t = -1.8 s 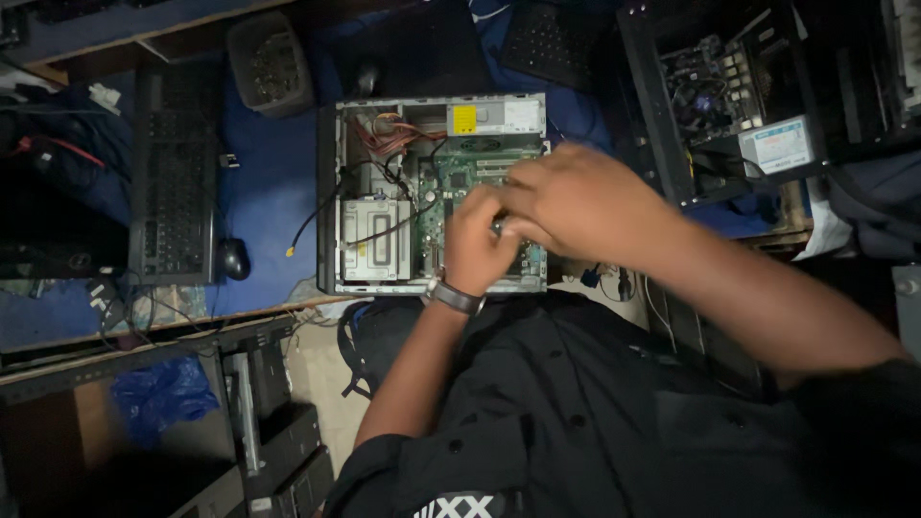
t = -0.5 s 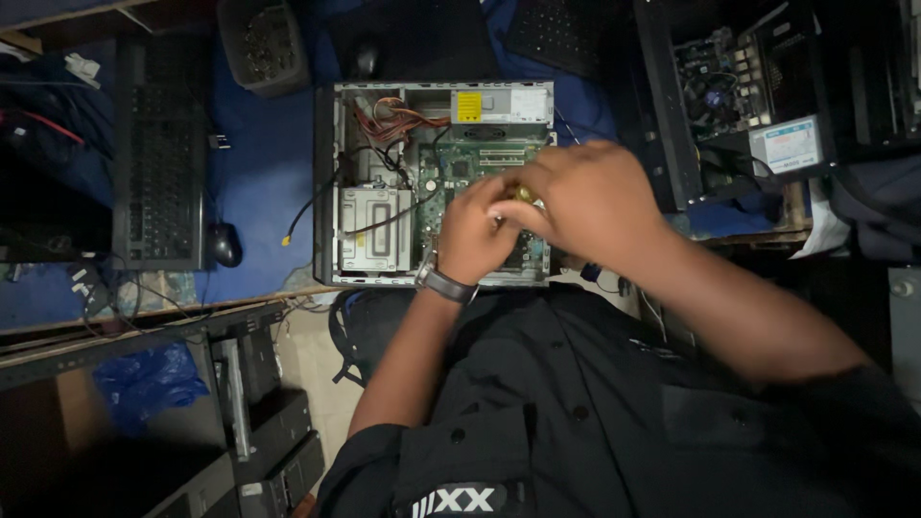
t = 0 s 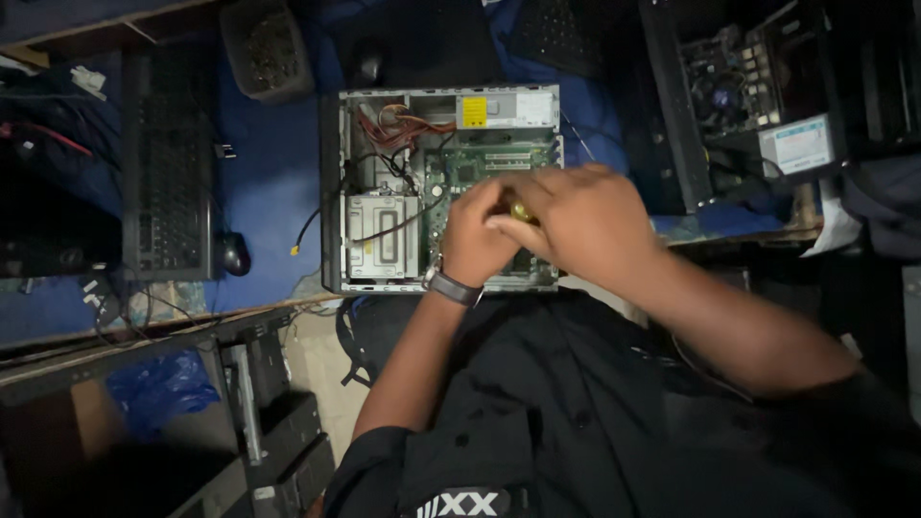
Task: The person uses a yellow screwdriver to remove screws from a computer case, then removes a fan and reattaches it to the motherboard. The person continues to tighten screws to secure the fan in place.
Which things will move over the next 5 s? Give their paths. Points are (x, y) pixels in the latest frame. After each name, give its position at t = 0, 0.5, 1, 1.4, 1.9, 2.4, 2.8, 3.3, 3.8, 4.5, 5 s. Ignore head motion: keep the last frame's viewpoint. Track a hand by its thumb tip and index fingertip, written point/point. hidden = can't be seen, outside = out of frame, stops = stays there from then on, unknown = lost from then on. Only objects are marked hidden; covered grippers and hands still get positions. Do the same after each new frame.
yellow screwdriver: (518, 210) (533, 196) (539, 194) (539, 205) (534, 202) (529, 199) (535, 190) (509, 189) (560, 214) (636, 253) (585, 219)
left hand: (529, 210)/(524, 177) (526, 218)/(535, 194) (531, 220)/(529, 198) (550, 222)/(538, 210) (544, 228)/(538, 210) (535, 218)/(534, 203) (527, 216)/(542, 186) (533, 210)/(535, 184) (547, 233)/(555, 198) (474, 263)/(473, 239) (461, 274)/(463, 248)
right hand: (503, 230)/(512, 181) (512, 209)/(553, 195) (525, 195)/(570, 207) (543, 218)/(560, 200) (530, 226)/(544, 201) (512, 204)/(550, 191) (526, 187)/(565, 196) (538, 206)/(528, 178) (545, 217)/(572, 203) (659, 279)/(674, 282) (591, 261)/(607, 250)

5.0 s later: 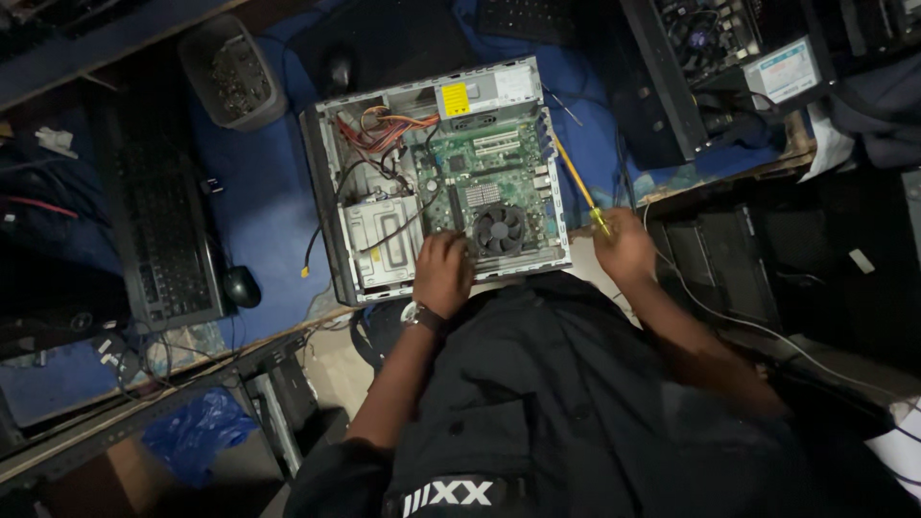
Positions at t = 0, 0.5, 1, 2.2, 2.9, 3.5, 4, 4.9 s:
left hand: (469, 263)/(466, 238) (502, 269)/(494, 233) (503, 273)/(496, 236) (567, 314)/(562, 292) (570, 344)/(565, 313) (565, 342)/(562, 313) (544, 320)/(545, 307) (489, 263)/(476, 227)
right hand: (594, 227)/(608, 213) (593, 219)/(605, 197) (517, 245)/(503, 224) (522, 245)/(509, 217) (525, 240)/(516, 212) (528, 240)/(530, 216) (534, 240)/(552, 234) (534, 243)/(549, 242)

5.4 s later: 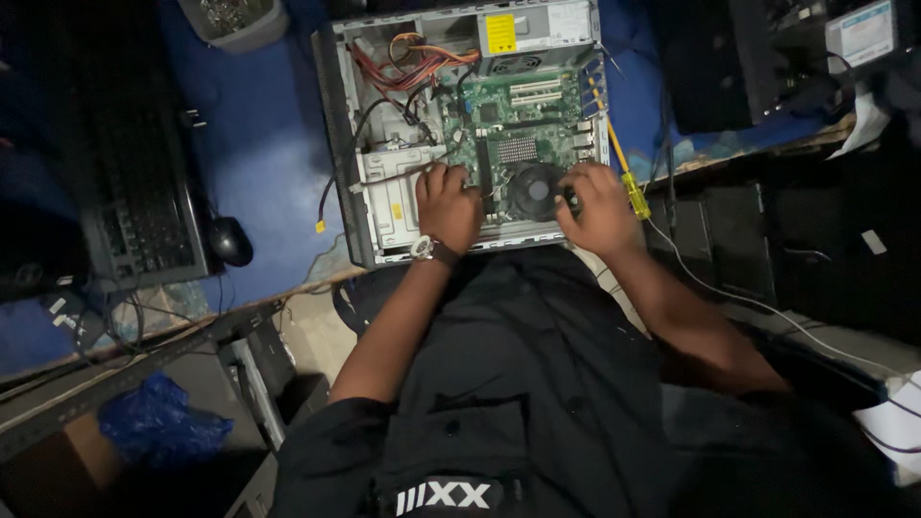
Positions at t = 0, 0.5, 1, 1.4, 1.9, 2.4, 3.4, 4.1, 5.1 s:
fan cable with white connector: hidden (483, 194) (503, 212) (547, 153) (543, 158) (545, 159) (555, 164) hidden hidden
left hand: (478, 200)/(476, 193) (480, 197)/(484, 189) (501, 220)/(492, 207) (470, 232)/(468, 212) (469, 232)/(462, 215) (464, 237)/(452, 214) (474, 228)/(463, 209) (518, 229)/(504, 185) (526, 229)/(526, 207)
right hand: (562, 200)/(565, 183) (558, 186)/(561, 174) (514, 215)/(509, 205) (545, 161)/(547, 151) (539, 166)/(547, 156) (542, 166)/(548, 156) (555, 160)/(555, 158) (544, 216)/(542, 177) (541, 230)/(531, 184)

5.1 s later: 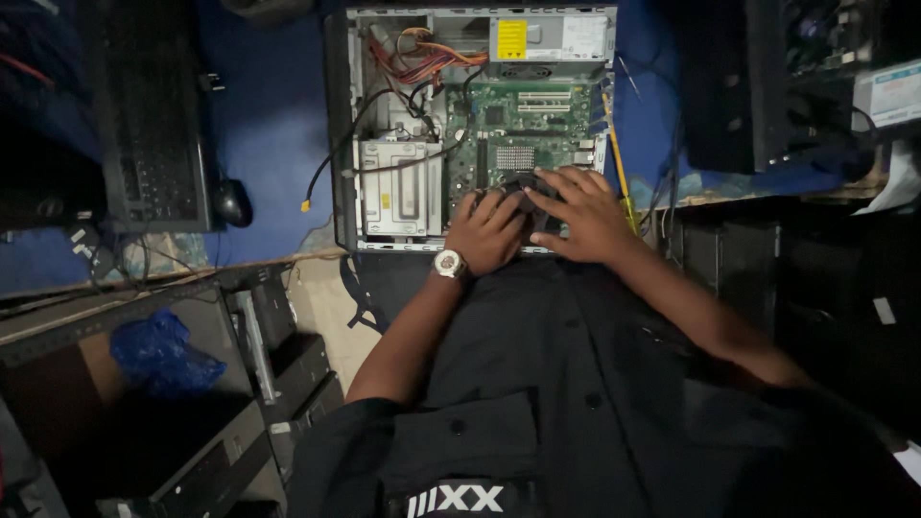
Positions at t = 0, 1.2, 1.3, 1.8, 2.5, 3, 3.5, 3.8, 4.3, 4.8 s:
yellow screwdriver: (619, 167) (619, 167) (619, 167) (619, 167) (619, 167) (619, 167) (623, 178) (628, 178) (733, 238) (592, 298)
left hand: (520, 235)/(522, 214) (520, 227)/(521, 202) (515, 223)/(515, 195) (506, 213)/(500, 183) (509, 218)/(507, 192) (518, 229)/(522, 209) (506, 217)/(507, 196) (479, 221)/(480, 202) (456, 212)/(454, 195) (521, 248)/(545, 228)
right hand: (533, 239)/(530, 191) (534, 215)/(561, 208) (519, 263)/(560, 252) unknown

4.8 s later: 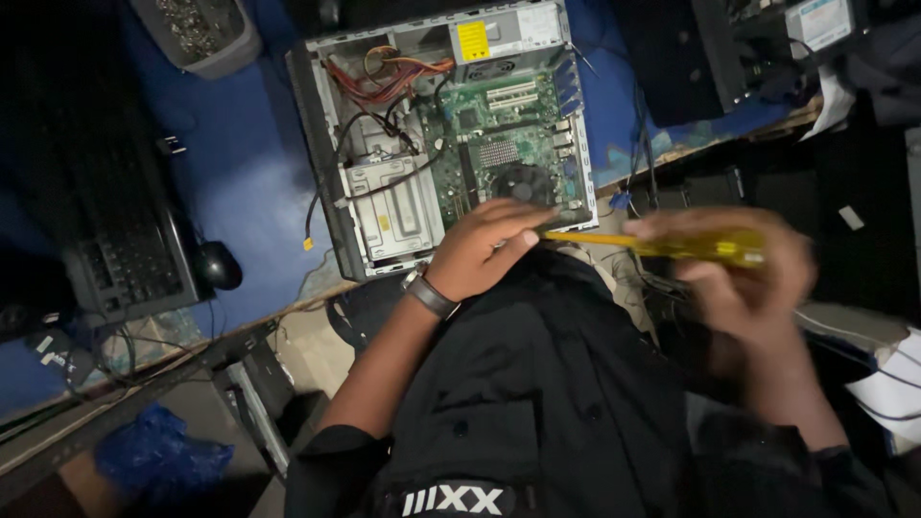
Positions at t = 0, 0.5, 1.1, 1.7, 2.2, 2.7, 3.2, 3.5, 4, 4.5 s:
yellow screwdriver: (648, 245) (565, 237) (540, 237) (535, 268) (530, 299) (509, 301) (502, 304) (512, 303) (528, 302) (542, 302)
left hand: (533, 234)/(550, 210) (520, 230)/(533, 213) (520, 228)/(528, 209) (527, 234)/(535, 207) (525, 225)/(529, 208) (520, 226)/(523, 211) (517, 230)/(525, 217) (524, 235)/(527, 221) (528, 231)/(529, 216) (528, 235)/(522, 222)
right hand: (688, 255)/(687, 219) (574, 238)/(580, 206) (555, 230)/(547, 200) (552, 231)/(563, 248) (534, 256)/(547, 238) (527, 248)/(536, 225) (536, 251)/(530, 243) (549, 252)/(563, 256) (552, 226)/(554, 242) (551, 254)/(546, 244)

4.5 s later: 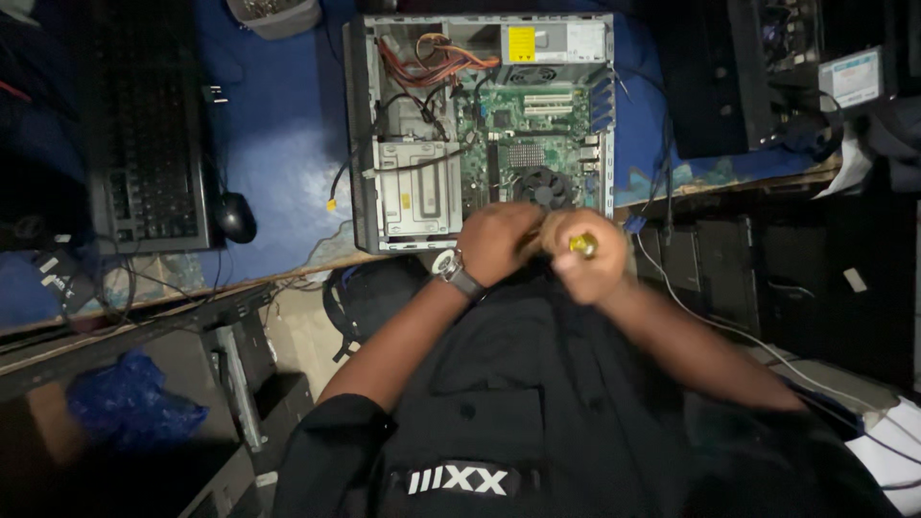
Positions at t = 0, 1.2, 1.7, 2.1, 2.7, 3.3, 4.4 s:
yellow screwdriver: (578, 245) (579, 237) hidden hidden hidden hidden (539, 231)
left hand: (543, 237)/(539, 223) (543, 231)/(543, 217) (538, 226)/(536, 213) (540, 231)/(545, 209) (539, 229)/(535, 214) (543, 227)/(542, 209) (533, 225)/(529, 199)
right hand: (569, 248)/(562, 243) (550, 234)/(565, 231) (555, 218)/(558, 238) (575, 219)/(579, 243) (572, 219)/(577, 242) (578, 193)/(576, 222) (562, 252)/(562, 215)

